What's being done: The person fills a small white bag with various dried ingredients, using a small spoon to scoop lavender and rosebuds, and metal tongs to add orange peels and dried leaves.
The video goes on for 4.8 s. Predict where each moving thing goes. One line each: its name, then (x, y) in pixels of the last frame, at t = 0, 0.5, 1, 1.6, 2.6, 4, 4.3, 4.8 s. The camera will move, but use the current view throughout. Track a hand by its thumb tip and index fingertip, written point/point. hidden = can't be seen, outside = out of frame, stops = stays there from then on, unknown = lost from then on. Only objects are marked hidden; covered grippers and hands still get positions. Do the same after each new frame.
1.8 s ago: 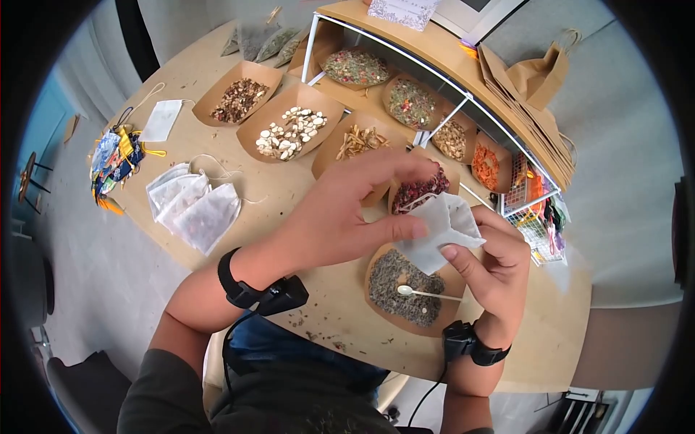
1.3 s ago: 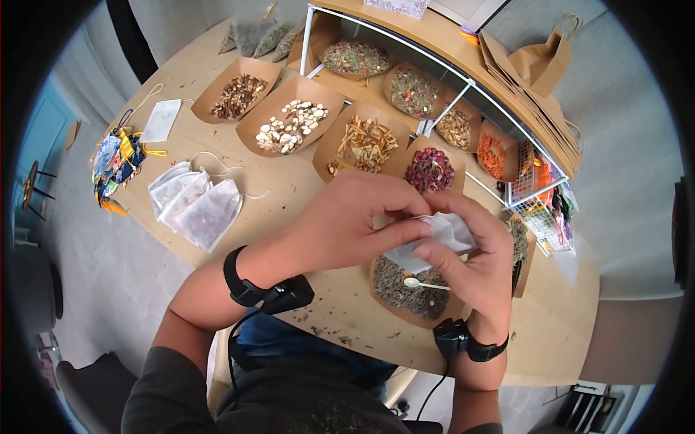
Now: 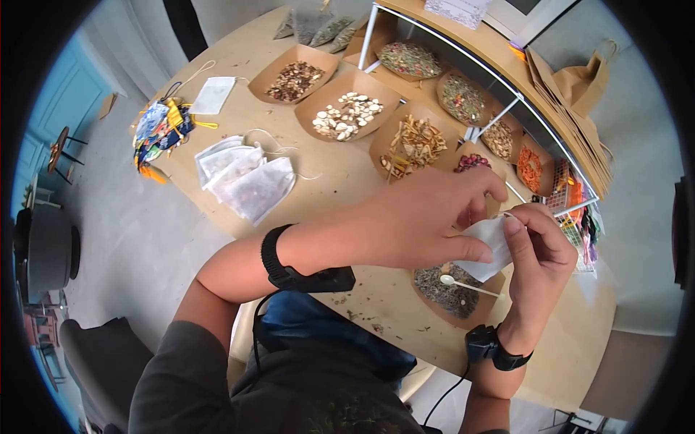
white drawstring sachet bag: (485, 248) (274, 200) (288, 191) stops
paper tray of dried lavender: (453, 289) (453, 289) (478, 305) (511, 245) (512, 225) stops
paper tray of dried green leaves: (555, 259) (555, 259) (555, 259) (555, 259) (540, 280) (458, 292) (458, 296) (475, 296)
left hand: (479, 253)/(494, 201) (267, 187)/(281, 163) (312, 197)/(332, 159) (315, 234)/(327, 203) (329, 253)/(339, 224) (221, 86)/(207, 85) (221, 93)/(208, 89) (210, 89)/(198, 87)
right hand: (502, 226)/(506, 216) (515, 257)/(515, 252) (502, 331)/(499, 333) (520, 285)/(524, 278) (541, 311)/(541, 306) (504, 292)/(501, 295) (503, 291)/(502, 294) (503, 291)/(498, 302)

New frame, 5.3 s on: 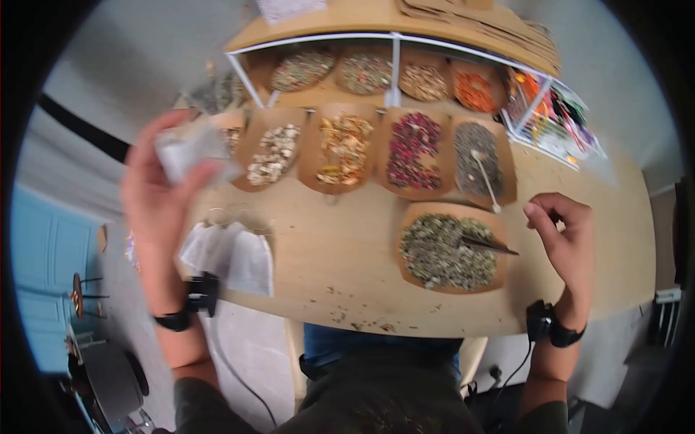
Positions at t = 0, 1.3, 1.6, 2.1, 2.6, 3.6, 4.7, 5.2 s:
white drawstring sachet bag: (195, 152) (410, 223) (406, 207) (383, 230) (384, 231) (379, 231) (385, 233) (391, 237)
dark brown tongs: (489, 245) hidden hidden (490, 246) (497, 229) (501, 217) (486, 229) (481, 233)
left hand: (210, 164)/(185, 118) (382, 256)/(382, 228) (376, 227)/(376, 213) (363, 230)/(368, 218) (357, 229)/(370, 220) (369, 240)/(375, 225) (375, 237)/(382, 226) (382, 243)/(387, 227)
right hand: (524, 209)/(526, 209) (438, 244)/(430, 233) (432, 243)/(422, 226) (504, 263)/(502, 243) (509, 238)/(506, 222) (490, 229)/(491, 216) (471, 243)/(468, 227) (462, 245)/(460, 234)

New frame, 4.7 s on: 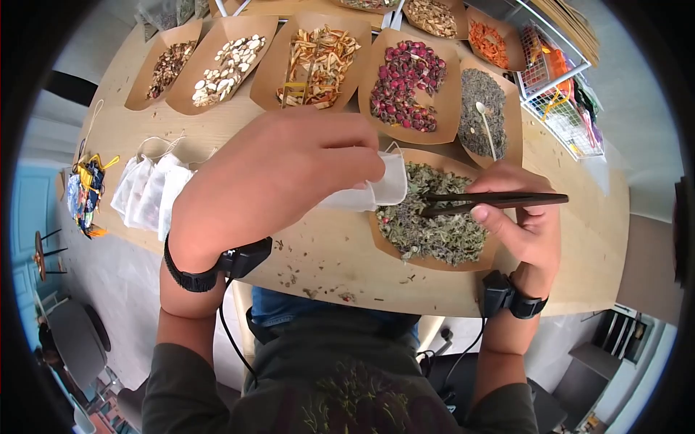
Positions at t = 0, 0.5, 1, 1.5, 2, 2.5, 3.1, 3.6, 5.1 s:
white drawstring sachet bag: (371, 186) (378, 193) (377, 192) (376, 195) (377, 207) (377, 202) (374, 203) stops
dark brown tongs: (495, 201) (485, 203) (487, 203) (510, 194) (495, 217) (531, 185) (520, 191) (508, 216) (534, 199)
left hand: (349, 185)/(362, 171) (357, 195)/(369, 173) (355, 192)/(367, 176) (359, 194)/(371, 175) (363, 204)/(372, 184) (361, 197)/(371, 180) (356, 197)/(368, 181) (364, 205)/(377, 183) (362, 196)/(369, 182)
right hand: (473, 214)/(475, 193) (461, 213)/(461, 198) (458, 213)/(459, 202) (491, 197)/(493, 185) (468, 222)/(474, 202) (513, 183)/(518, 174) (494, 193)/(498, 186) (490, 216)/(493, 203) (514, 201)/(517, 189)

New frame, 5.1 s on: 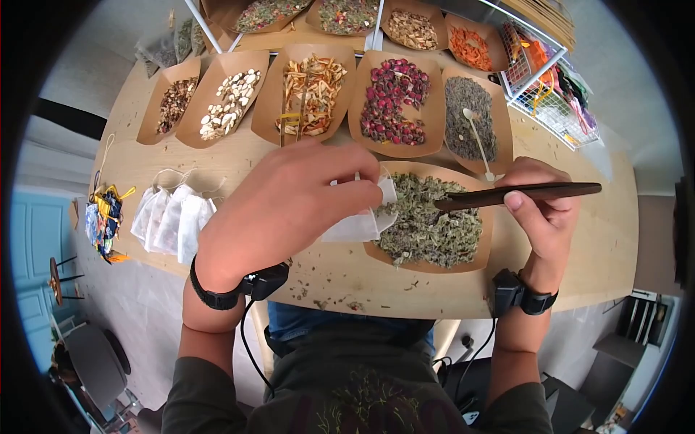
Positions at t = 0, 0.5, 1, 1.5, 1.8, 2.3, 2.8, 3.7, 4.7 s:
dark brown tongs: (518, 194) (470, 213) (488, 209) (497, 204) (493, 203) (500, 190) (484, 205) (485, 191) (465, 206)
right hand: (499, 199)/(500, 187) (439, 223)/(440, 203) (473, 219)/(476, 197) (481, 217)/(487, 188) (477, 215)/(479, 196) (484, 196)/(485, 185) (466, 214)/(466, 204) (462, 197)/(462, 188) (441, 220)/(441, 199)

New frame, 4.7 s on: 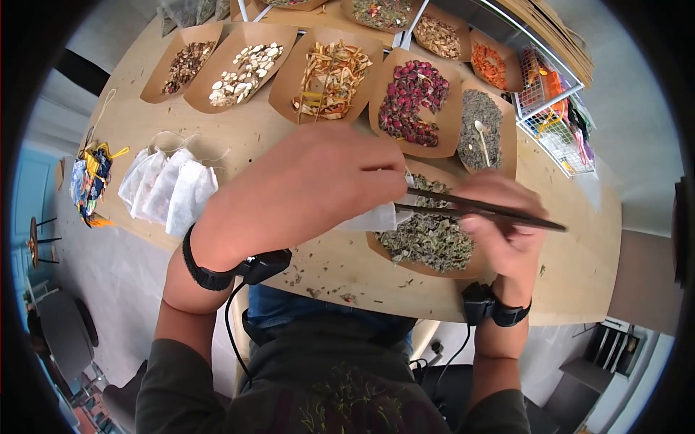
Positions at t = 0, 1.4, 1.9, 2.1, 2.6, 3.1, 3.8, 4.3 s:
dark brown tongs: (480, 210) (511, 202) (504, 216) (487, 215) (510, 181) (484, 197) (521, 214) (490, 221)
right hand: (456, 221)/(459, 201) (490, 204)/(491, 199) (493, 217)/(495, 206) (460, 217)/(462, 204) (497, 179)/(494, 172) (466, 200)/(466, 193) (503, 213)/(505, 200) (469, 232)/(468, 212)

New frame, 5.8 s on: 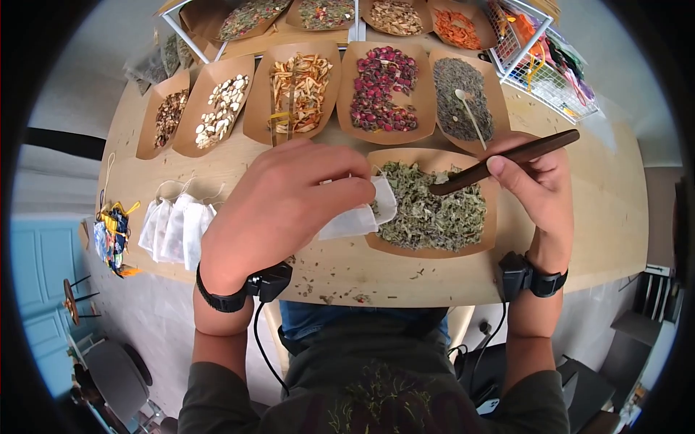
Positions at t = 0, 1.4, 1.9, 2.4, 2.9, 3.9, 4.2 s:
dark brown tongs: (505, 161) (515, 171) (510, 161) (483, 167) (500, 164) (465, 197) (497, 158)
right hand: (482, 165)/(480, 161) (497, 184)/(497, 177) (492, 165)/(492, 155) (463, 176)/(462, 166) (474, 169)/(474, 160) (438, 207)/(436, 189) (480, 163)/(478, 154)

